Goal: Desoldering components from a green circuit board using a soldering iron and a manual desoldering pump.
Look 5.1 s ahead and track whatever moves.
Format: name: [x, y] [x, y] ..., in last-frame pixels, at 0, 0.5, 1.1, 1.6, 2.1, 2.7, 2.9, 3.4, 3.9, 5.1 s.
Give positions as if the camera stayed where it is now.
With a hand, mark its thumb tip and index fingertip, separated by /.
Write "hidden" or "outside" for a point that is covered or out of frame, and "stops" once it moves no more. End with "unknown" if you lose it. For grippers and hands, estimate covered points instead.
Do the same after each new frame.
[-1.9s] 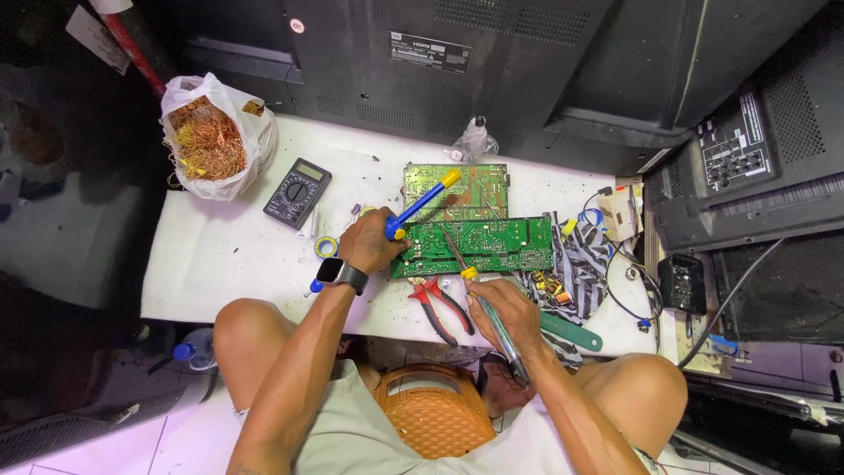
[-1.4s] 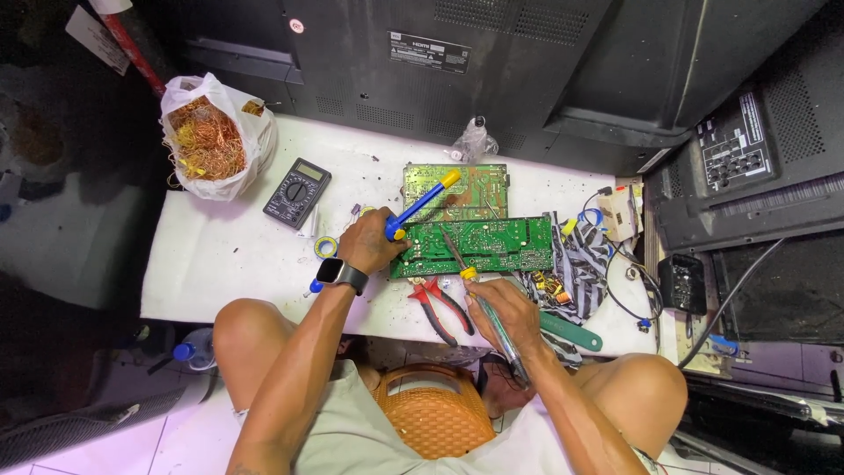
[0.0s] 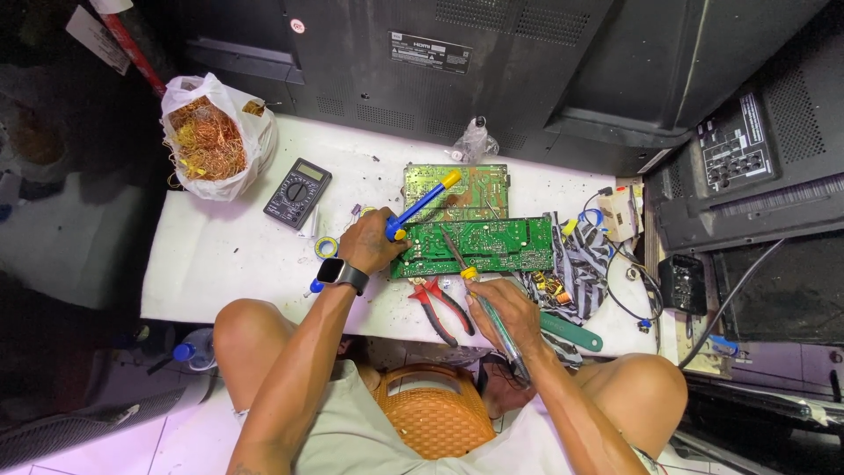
soldering iron with teal handle: [484, 302] [484, 302] [484, 302] [554, 260] [539, 279] [557, 262] [504, 292] [487, 298] stops
blue and yellow desoldering pump: [393, 227] [393, 227] [393, 227] [451, 291] [451, 312] [445, 266] [390, 227] [355, 222] [372, 234] [379, 236]
left hand: [410, 247]/[396, 224] [410, 247]/[396, 224] [407, 245]/[394, 224] [442, 303]/[455, 281] [454, 332]/[470, 307] [441, 283]/[448, 254] [423, 222]/[405, 214] [383, 211]/[367, 205] [403, 226]/[387, 222] [412, 237]/[395, 223]
right hand: [473, 301]/[470, 292] [472, 302]/[469, 293] [474, 301]/[470, 290] [553, 258]/[551, 245] [539, 279]/[533, 264] [562, 261]/[561, 247] [490, 291]/[490, 277] [474, 296]/[472, 283] stops

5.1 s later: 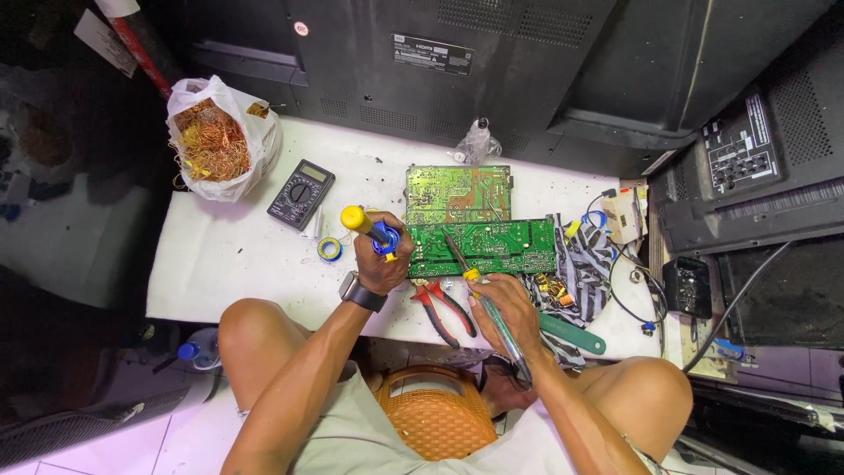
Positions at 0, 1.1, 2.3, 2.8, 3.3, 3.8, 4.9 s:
soldering iron with teal handle: [485, 303] [491, 299] [499, 308] [519, 306] [559, 286] [572, 297] [589, 274]
blue and yellow desoldering pump: [381, 237] [383, 230] [444, 209] [398, 260] [457, 319] [485, 326] [493, 307]
left hand: [413, 238]/[397, 224] [414, 228]/[398, 218] [468, 213]/[458, 201] [429, 270]/[406, 247] [443, 330]/[460, 309] [493, 320]/[511, 311] [503, 303]/[521, 296]
right hand: [474, 301]/[473, 289] [481, 299]/[479, 285] [490, 303]/[485, 291] [507, 306]/[503, 289] [562, 287]/[553, 270] [581, 295]/[567, 278] [592, 268]/[579, 248]

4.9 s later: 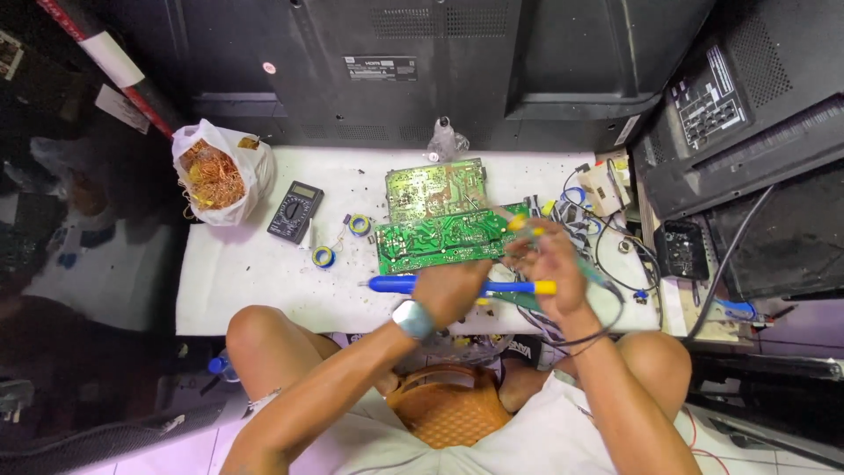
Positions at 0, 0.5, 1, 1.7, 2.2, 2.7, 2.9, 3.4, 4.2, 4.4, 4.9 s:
soldering iron with teal handle: [543, 241] [572, 232] [558, 248] [550, 253] [537, 258] [511, 259] [494, 267] [461, 279] stops
blue and yellow desoldering pump: [462, 286] [375, 235] [369, 243] [385, 280] [386, 285] [373, 247] [371, 235] stops
long dark green circuit board: [455, 240] [458, 238] [456, 241] [459, 259] [458, 260] [455, 240] stops
left hand: [471, 281]/[487, 273] [401, 255]/[379, 230] [399, 260]/[373, 237] [401, 278]/[385, 267] [395, 275]/[389, 269] [395, 256]/[376, 238] [394, 249]/[375, 232] stops
right hand: [544, 235]/[532, 219] [582, 232]/[577, 218] [561, 242]/[556, 229] [546, 256]/[550, 241] [532, 258]/[535, 244] [501, 259]/[502, 244] [482, 266]/[481, 255] [450, 279]/[446, 268] [447, 275]/[443, 265] [452, 274]/[449, 262] [448, 277]/[447, 269]

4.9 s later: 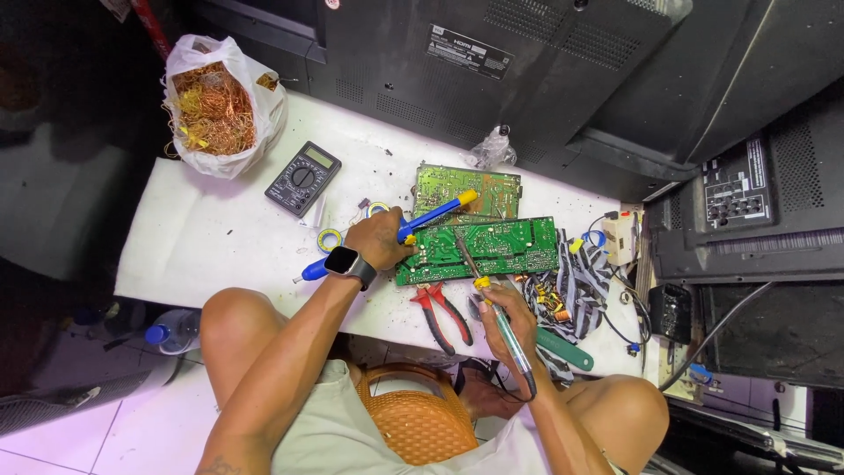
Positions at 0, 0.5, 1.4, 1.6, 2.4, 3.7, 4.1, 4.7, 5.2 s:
blue and yellow desoldering pump: [402, 231] [403, 231] [403, 232] [403, 232] [404, 231] [404, 231] [347, 202] [380, 206] [415, 209]
small blue and yellow solder spool: [378, 210] [378, 210] [378, 210] [378, 210] [378, 210] [378, 210] [378, 210] [386, 215] [433, 216]
left hand: [416, 254]/[400, 226] [415, 254]/[401, 226] [415, 254]/[400, 226] [416, 254]/[400, 227] [419, 255]/[400, 229] [417, 253]/[400, 226] [357, 226]/[345, 200] [387, 236]/[381, 204] [442, 237]/[425, 214]

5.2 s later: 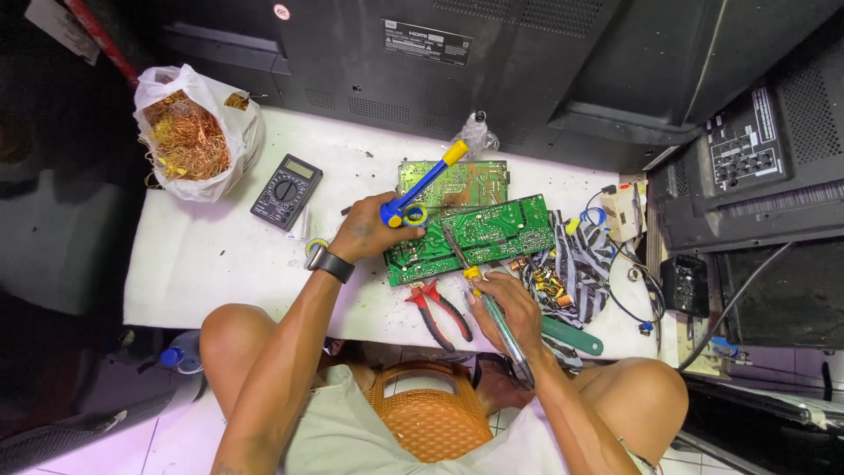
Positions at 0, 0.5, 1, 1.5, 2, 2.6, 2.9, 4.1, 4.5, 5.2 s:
blue and yellow desoldering pump: [393, 211] [403, 216] [404, 214] [406, 217] [409, 218] [383, 208] [395, 223] stops
small blue and yellow solder spool: [414, 215] [423, 219] [423, 216] [423, 218] [426, 219] [385, 213] [365, 209] hidden hidden hidden
left hand: [422, 236]/[405, 214] [432, 237]/[413, 216] [433, 232]/[416, 212] [434, 233]/[414, 209] [433, 236]/[417, 209] [396, 229]/[388, 197] [407, 248]/[400, 227] stops

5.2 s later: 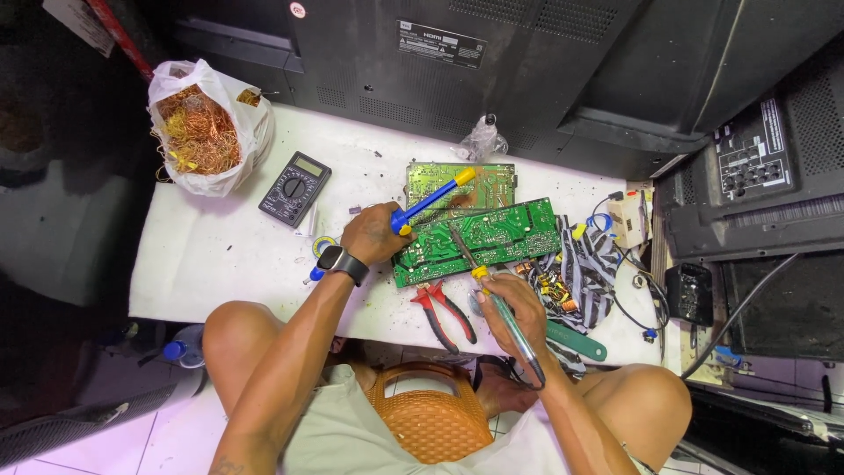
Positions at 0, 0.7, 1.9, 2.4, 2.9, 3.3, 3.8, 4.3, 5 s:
right hand: [481, 295]/[482, 284] [482, 298]/[482, 286] [485, 294]/[487, 284] [481, 296]/[482, 285] [480, 298]/[481, 287] [480, 299]/[480, 288] [485, 294]/[487, 282] [493, 285]/[496, 272] [497, 284]/[500, 272]

